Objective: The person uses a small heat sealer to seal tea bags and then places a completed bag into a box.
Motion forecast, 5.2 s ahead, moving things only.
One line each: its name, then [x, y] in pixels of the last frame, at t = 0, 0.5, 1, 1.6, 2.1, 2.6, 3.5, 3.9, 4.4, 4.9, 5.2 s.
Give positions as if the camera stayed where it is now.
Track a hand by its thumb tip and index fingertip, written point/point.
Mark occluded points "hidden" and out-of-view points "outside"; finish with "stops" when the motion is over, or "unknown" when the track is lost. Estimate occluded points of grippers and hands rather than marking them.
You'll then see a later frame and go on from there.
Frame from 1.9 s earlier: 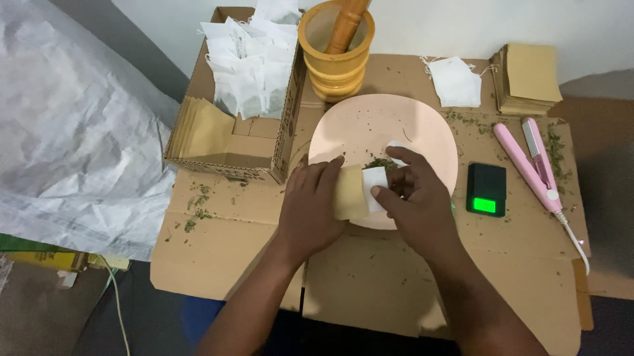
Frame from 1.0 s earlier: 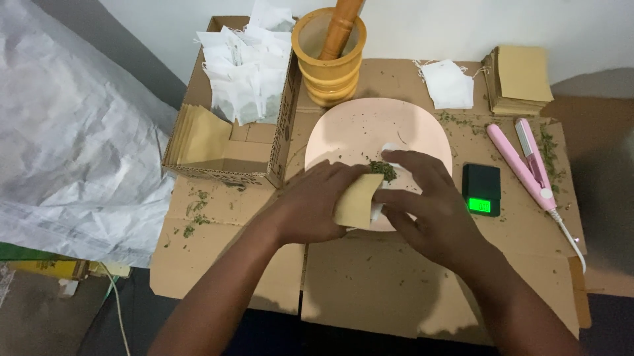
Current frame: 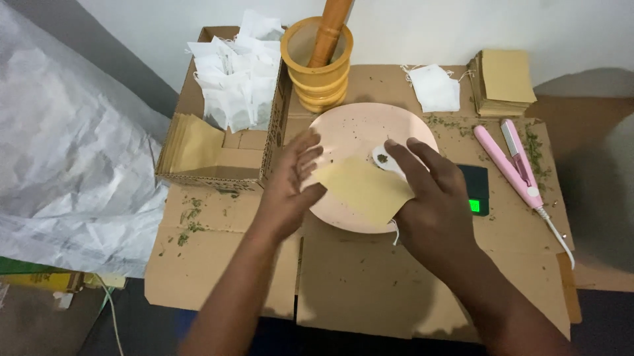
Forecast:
brown kraft paper pouch: [363, 190] [338, 177] [337, 161] [336, 161] [335, 165] [332, 162] stops
left hand: [320, 186]/[309, 130] [306, 149]/[323, 128] [302, 135]/[319, 118] [300, 137]/[317, 119] [299, 140]/[318, 125] [296, 138]/[313, 121] [288, 139]/[309, 122] [285, 139]/[305, 121] [292, 141]/[311, 123] stops
right hand: [413, 195]/[420, 217] [348, 189]/[358, 166] [350, 176]/[349, 153] [351, 179]/[352, 156] [344, 181]/[339, 160] [347, 185]/[345, 162] [346, 172]/[344, 172] [327, 193]/[339, 173] [347, 170]/[348, 170] [336, 177]/[341, 175] [346, 170]/[349, 170]

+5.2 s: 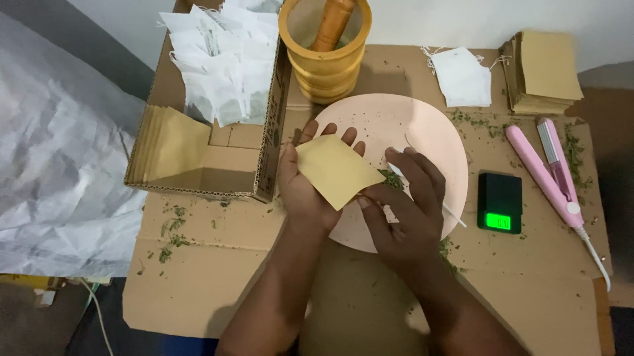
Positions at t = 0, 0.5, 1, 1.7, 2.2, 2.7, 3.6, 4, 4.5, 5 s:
brown kraft paper pouch: [338, 171] [349, 178] [339, 173] [338, 172] [335, 171] [340, 174] [363, 169] [412, 173] [400, 204] [391, 197]
left hand: [291, 146]/[315, 123] [306, 149]/[330, 130] [294, 147]/[318, 126] [294, 148]/[318, 128] [287, 148]/[314, 126] [294, 148]/[319, 130] [327, 147]/[330, 120] [383, 196]/[374, 141] [392, 199]/[390, 180] [381, 180]/[381, 182]
right hand: [363, 192]/[367, 192] [376, 181]/[386, 191] [388, 192]/[385, 193] [357, 201]/[357, 199] [388, 197]/[363, 193] [366, 195]/[363, 200] [390, 189]/[428, 144] [446, 165]/[491, 133] [408, 185]/[429, 147] [403, 183]/[426, 142]

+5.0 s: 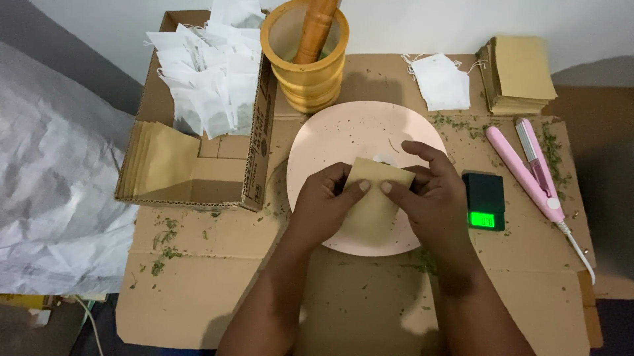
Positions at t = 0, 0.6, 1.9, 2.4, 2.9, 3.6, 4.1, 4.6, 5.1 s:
brown kraft paper pouch: [374, 200] [374, 195] [376, 191] [372, 193] [374, 194] [378, 206] [380, 211] stops
pink heat sealer: [529, 171] [529, 171] [529, 171] [529, 167] [560, 156] [428, 188] [422, 192] stops
left hand: [365, 184]/[365, 186] [348, 173]/[355, 183] [358, 177]/[358, 181] [358, 178]/[347, 193] [361, 180]/[357, 191] [368, 189]/[364, 198] [373, 193]/[375, 194] [373, 193]/[373, 191] [374, 197]/[371, 197]
right hand: [385, 186]/[405, 146] [398, 175]/[423, 145] [448, 165]/[478, 134] [525, 185]/[540, 158] [563, 175]/[564, 159] [432, 204]/[426, 176] [425, 208]/[423, 179] [422, 204]/[425, 180] [421, 210]/[428, 183]

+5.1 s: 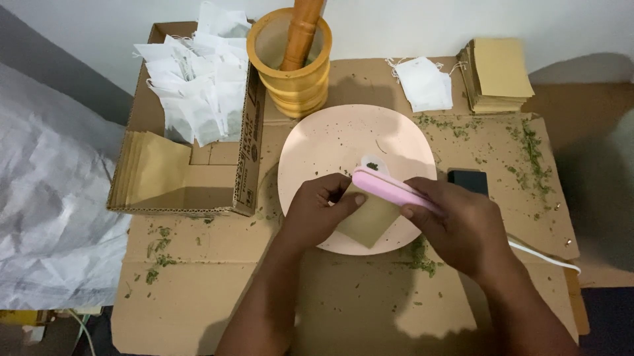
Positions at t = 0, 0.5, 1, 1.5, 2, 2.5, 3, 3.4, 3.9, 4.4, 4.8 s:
brown kraft paper pouch: [368, 211] [357, 223] [352, 222] [353, 224] [352, 218] [359, 210] [357, 216] stops
pink heat sealer: [405, 194] [390, 210] [386, 206] [385, 206] [392, 203] [398, 199] [393, 202] stops
left hand: [362, 196]/[360, 196] [356, 213]/[353, 199] [358, 211]/[353, 189] [359, 209]/[353, 191] [343, 188]/[346, 178] [343, 211]/[342, 203] [342, 212]/[341, 208] stops
right hand: [407, 207]/[413, 181] [390, 223]/[395, 202] [385, 220]/[388, 199] [383, 220]/[387, 199] [390, 214]/[396, 194] [398, 205]/[401, 186] [392, 213]/[397, 194] stops

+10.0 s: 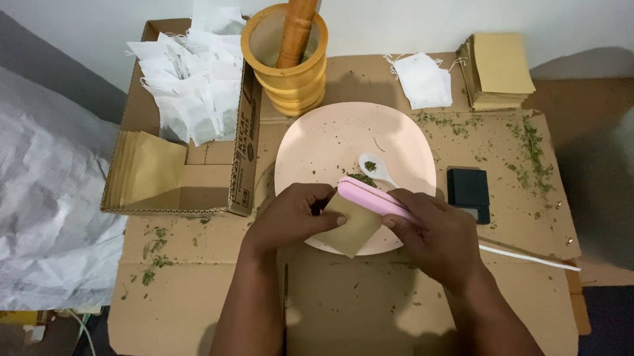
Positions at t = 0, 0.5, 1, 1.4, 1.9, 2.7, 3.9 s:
brown kraft paper pouch: [353, 220] [349, 211] [323, 174] [327, 166] [334, 164] [350, 188] [101, 167]
pink heat sealer: [388, 205] [436, 175] [510, 146] [503, 148] [468, 155] stops
left hand: [340, 215]/[336, 217] [337, 209]/[312, 213] [313, 175]/[318, 161] [319, 171]/[321, 152] [329, 163]/[327, 155] [315, 171]/[309, 159] [66, 199]/[58, 189]
right hand: [389, 210]/[393, 190] [438, 196]/[444, 157] [499, 152]/[512, 159] [511, 143]/[533, 166] [358, 193]/[369, 151] [384, 189]/[383, 160] [342, 197]/[344, 168]

